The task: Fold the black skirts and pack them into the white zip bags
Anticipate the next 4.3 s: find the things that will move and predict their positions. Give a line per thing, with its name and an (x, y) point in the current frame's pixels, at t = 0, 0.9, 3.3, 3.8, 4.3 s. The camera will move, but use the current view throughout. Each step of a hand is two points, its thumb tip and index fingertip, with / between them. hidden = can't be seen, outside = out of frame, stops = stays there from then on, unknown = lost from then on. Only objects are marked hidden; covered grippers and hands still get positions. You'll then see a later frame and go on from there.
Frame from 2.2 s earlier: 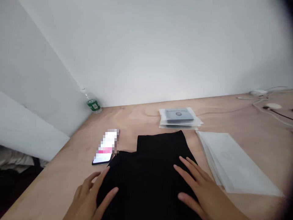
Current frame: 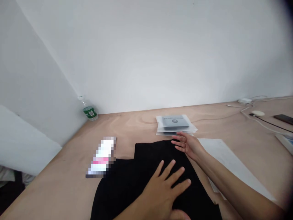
frosted white zip bag: (175, 122) (171, 191) (180, 175) (230, 161) (230, 161)
black skirt: hidden (169, 194) hidden hidden (164, 172)
left hand: outside/(192, 181) (149, 159)/(148, 150) unknown

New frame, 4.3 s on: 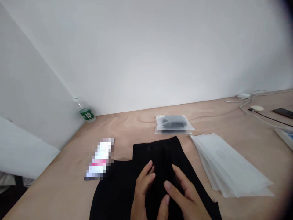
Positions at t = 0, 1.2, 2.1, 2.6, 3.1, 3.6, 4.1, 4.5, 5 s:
black skirt: (160, 174) (155, 187) (158, 178) (159, 181) (155, 189) stops
right hand: (167, 182)/(164, 164) (197, 166)/(187, 152) (177, 141)/(182, 147) (196, 173)/(195, 169) (216, 198)/(212, 207) (175, 213)/(168, 177) (156, 155)/(160, 142) (164, 150)/(175, 138) (164, 146)/(169, 134)

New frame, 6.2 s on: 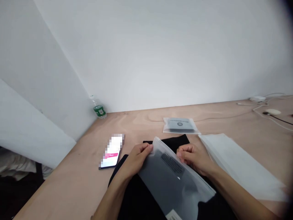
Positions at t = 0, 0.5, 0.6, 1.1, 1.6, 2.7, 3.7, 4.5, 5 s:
frosted white zip bag with label: (174, 180) (182, 190) (183, 190) (159, 163) (171, 144) (178, 142) (243, 159) stops
black skirt: (172, 183) (179, 193) (180, 192) (157, 165) (172, 146) (152, 143) (180, 171) (168, 179) (170, 186)
left hand: (155, 145)/(155, 156) (165, 152)/(160, 162) (167, 153)/(162, 163) (140, 139)/(139, 144) (153, 146)/(154, 149) (153, 147)/(149, 146) (187, 190)/(180, 160) (138, 184)/(138, 177) (134, 179)/(133, 167)
right hand: (175, 153)/(182, 159) (167, 149)/(167, 155) (167, 150)/(167, 156) (182, 148)/(186, 153) (179, 137)/(174, 135) (195, 129)/(186, 132) (184, 165)/(176, 153) (199, 165)/(196, 146) (209, 167)/(204, 159)

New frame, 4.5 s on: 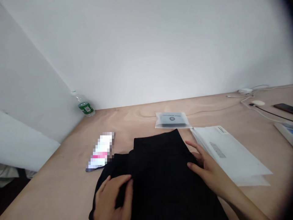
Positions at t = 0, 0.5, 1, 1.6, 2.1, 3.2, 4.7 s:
frosted white zip bag: (172, 120) (172, 120) (172, 120) (172, 120) (172, 120) (172, 120) (162, 128)
black skirt: (158, 177) (160, 184) (162, 189) (163, 179) (160, 177) (160, 194) (160, 194)
black skirt: (173, 124) (173, 124) (173, 124) (173, 124) (173, 124) (173, 124) (162, 129)
left hand: (126, 186)/(125, 179) (122, 181)/(121, 168) (108, 193)/(113, 190) (137, 144)/(138, 142) (134, 137)/(133, 132) (157, 149)/(152, 136) (140, 150)/(142, 145)
right hand: (189, 161)/(186, 141) (199, 161)/(195, 153) (215, 179)/(209, 179) (177, 137)/(177, 129) (178, 131)/(179, 124) (159, 144)/(164, 129) (187, 125)/(177, 119)

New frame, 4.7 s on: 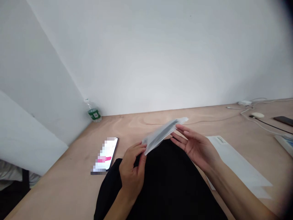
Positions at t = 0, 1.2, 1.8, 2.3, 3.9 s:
frosted white zip bag: (164, 134) (165, 170) (155, 145) (152, 148) hidden
black skirt: (164, 135) (168, 170) (155, 143) (151, 146) (144, 158)
left hand: (144, 153)/(146, 148) (160, 128)/(162, 137) (132, 116)/(133, 124) (122, 123)/(125, 130) (137, 164)/(138, 155)
right hand: (186, 132)/(177, 126) (166, 129)/(165, 133) (172, 132)/(175, 139) (184, 139)/(188, 146) unknown

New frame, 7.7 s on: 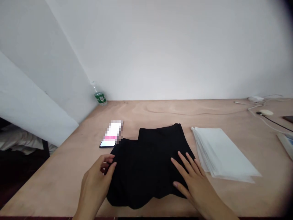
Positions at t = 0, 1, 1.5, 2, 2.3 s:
left hand: (114, 161)/(112, 157) (152, 138)/(149, 130) (151, 138)/(149, 129) (150, 136)/(146, 128) (149, 136)/(146, 128)
right hand: (176, 179)/(173, 159) (162, 139)/(168, 128) (162, 138)/(168, 127) unknown

